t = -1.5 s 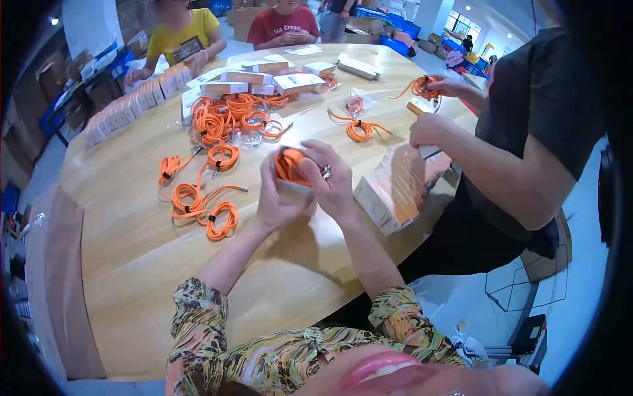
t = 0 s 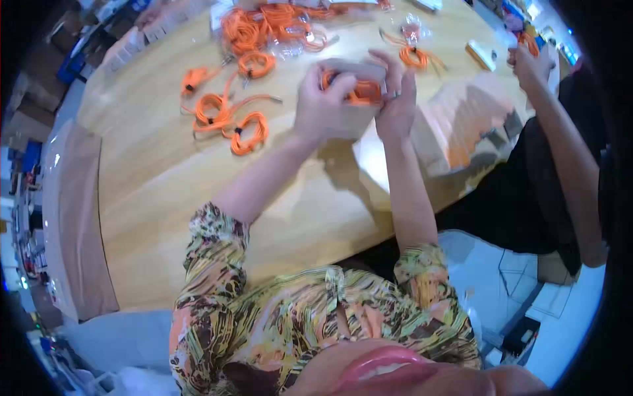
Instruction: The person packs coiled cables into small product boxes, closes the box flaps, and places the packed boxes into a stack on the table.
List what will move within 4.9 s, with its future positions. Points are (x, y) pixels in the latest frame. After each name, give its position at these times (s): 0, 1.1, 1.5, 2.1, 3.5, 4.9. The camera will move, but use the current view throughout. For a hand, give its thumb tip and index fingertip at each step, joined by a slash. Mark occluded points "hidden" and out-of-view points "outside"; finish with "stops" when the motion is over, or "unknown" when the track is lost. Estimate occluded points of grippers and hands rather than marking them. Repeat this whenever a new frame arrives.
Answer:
coiled orange cable: (354, 89) (359, 90) (366, 99) hidden (341, 102) (352, 108)
white and orange product box: (351, 104) (377, 106) (369, 91) (358, 103) (345, 112) (349, 111)
left hand: (348, 80)/(341, 65) (389, 115)/(390, 72) (388, 126)/(388, 113) (364, 92)/(360, 86) (335, 94)/(337, 78) (346, 101)/(353, 79)
right hand: (405, 66)/(368, 49) (370, 77)/(369, 69) (377, 80)/(372, 73) (370, 77)/(360, 69) (373, 86)/(352, 74) (364, 95)/(356, 75)

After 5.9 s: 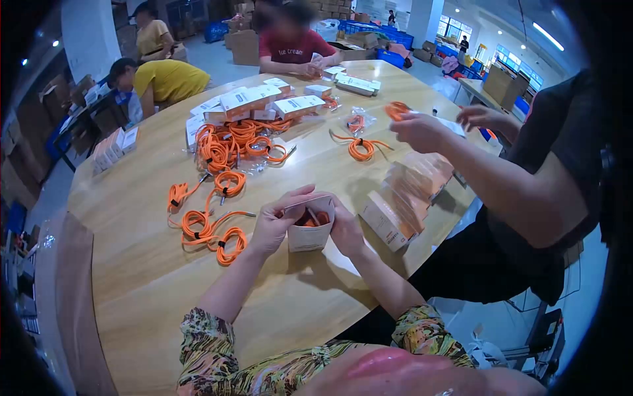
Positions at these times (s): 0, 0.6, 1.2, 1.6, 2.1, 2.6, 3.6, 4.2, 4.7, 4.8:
white and orange product box: (310, 227) (309, 224) (308, 224) (312, 224) (312, 224) (315, 224) (305, 220) (291, 231) (297, 226) (297, 225)
left hand: (302, 212)/(312, 195) (304, 229)/(313, 216) (306, 218)/(305, 201) (302, 222)/(306, 213) (295, 224)/(301, 215) (292, 227)/(298, 213) (294, 229)/(299, 213) stops
right hand: (327, 212)/(309, 196) (323, 226)/(319, 213) (319, 218)/(314, 207) (318, 220)/(314, 212) (321, 220)/(316, 214) (321, 221)/(317, 215) (318, 225)/(315, 208) (301, 225)/(294, 215) stops

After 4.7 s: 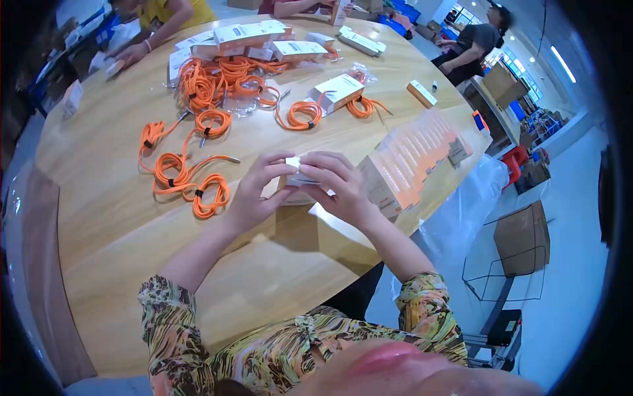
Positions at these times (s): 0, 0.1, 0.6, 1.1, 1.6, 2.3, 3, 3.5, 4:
white and orange product box: (300, 181) (298, 181) (302, 179) (310, 186) (332, 190) (380, 182) (409, 177) stops
left hand: (292, 183)/(298, 167) (292, 186)/(297, 169) (292, 186)/(293, 170) (300, 191)/(299, 169) (311, 189)/(308, 162) (329, 262)/(352, 267) (315, 224)/(319, 217) (297, 219)/(285, 222) (276, 197)/(272, 203)
right hand: (302, 181)/(300, 166) (302, 181)/(301, 167) (310, 183)/(315, 170) (315, 194)/(325, 168) (335, 197)/(348, 168) (376, 205)/(383, 174) (354, 185)/(355, 170) (280, 244)/(266, 236) (288, 230)/(283, 224)

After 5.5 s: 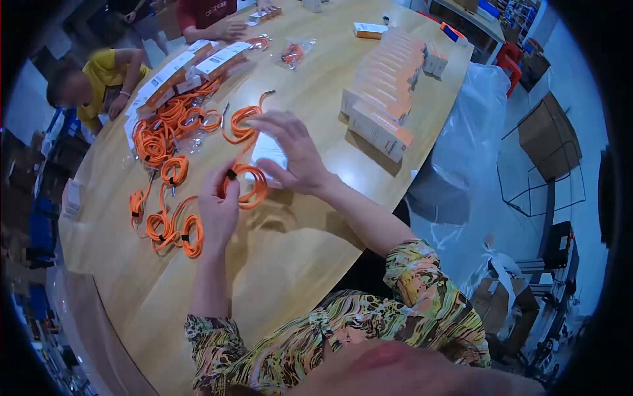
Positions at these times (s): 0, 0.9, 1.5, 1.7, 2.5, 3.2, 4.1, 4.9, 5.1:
coiled orange cable: (245, 186) (311, 188) (309, 184) (314, 181) (314, 176) (315, 193) (243, 187) (259, 178) (264, 196)
white product box with open flap: (270, 153) (273, 136) stops
closed white and orange box: (370, 31) (377, 36) (442, 23) (453, 57) (414, 38) hidden hidden hidden hidden
closed white and orange box: (434, 62) (434, 62) (434, 62) (434, 62) (425, 42) hidden hidden hidden hidden
white and orange product box: (166, 80) (166, 80) (166, 80) (166, 80) (166, 80) (166, 80) (166, 80) (166, 80) (212, 105)
left hand: (230, 175)/(226, 157) (319, 168)/(317, 163) (314, 174)/(312, 170) (315, 171)/(312, 166) (312, 167)/(310, 163) (321, 167)/(315, 154) (202, 197)/(205, 185) (196, 155)/(180, 150) (209, 117)/(186, 101)
right hand: (268, 145)/(267, 120) (369, 27)/(369, 19) (419, 28)/(427, 29) (440, 40)/(450, 50) (421, 35)/(432, 31) (328, 200)/(321, 117) (227, 223)/(218, 207) (248, 192)/(255, 181) (252, 187)/(262, 179)

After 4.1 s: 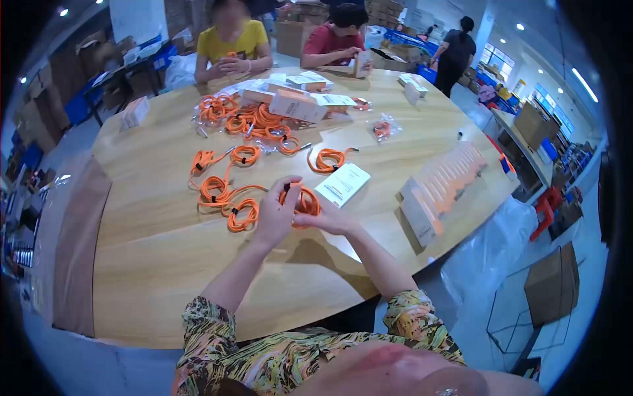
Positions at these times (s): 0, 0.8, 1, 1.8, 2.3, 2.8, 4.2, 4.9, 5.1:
coiled orange cable: (301, 205) (318, 197) (320, 208) (341, 188) (337, 192) (302, 168) (314, 198) stops
white and orange product box: (297, 106) (297, 106) (312, 130) (314, 189) (318, 198) (304, 176) (313, 200) stops
left hand: (296, 186)/(299, 181) (291, 159)/(278, 147) (306, 139)/(296, 115) (303, 206)/(305, 172) (310, 212)/(304, 179) (323, 203)/(288, 166) (307, 192)/(307, 176) (320, 188)/(303, 179) (320, 185)/(304, 175)
right hand: (295, 217)/(290, 203) (318, 206)/(324, 203) (324, 205)/(330, 205) (345, 181)/(355, 184) (345, 182)/(349, 182) (340, 184)/(349, 164) (326, 191)/(319, 181) (321, 197)/(313, 184) (325, 192)/(314, 180)

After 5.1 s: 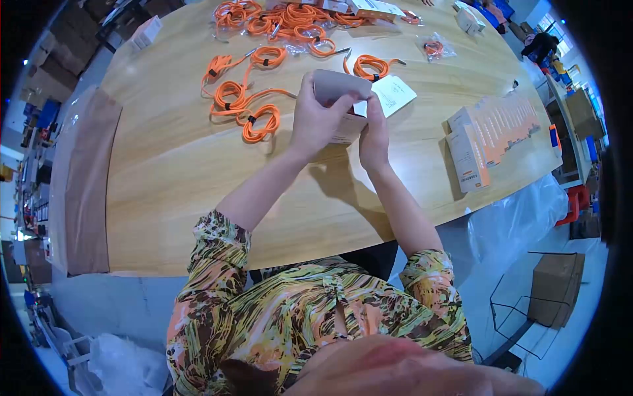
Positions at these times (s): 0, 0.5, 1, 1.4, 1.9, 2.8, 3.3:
white and orange product box: (341, 111) (348, 119) (347, 118) (348, 117) (350, 119) (353, 126) (457, 171)
left hand: (357, 95)/(337, 81) (339, 105)/(348, 81) (330, 111)/(349, 102) (335, 119)/(342, 100) (343, 109)/(337, 85) (344, 132)/(335, 99) (342, 146)/(343, 123)
right hand: (363, 104)/(350, 88) (367, 106)/(363, 89) (353, 119)/(364, 105) (356, 120)/(359, 103) (363, 115)/(361, 103) (355, 145)/(382, 99) (458, 172)/(487, 149)

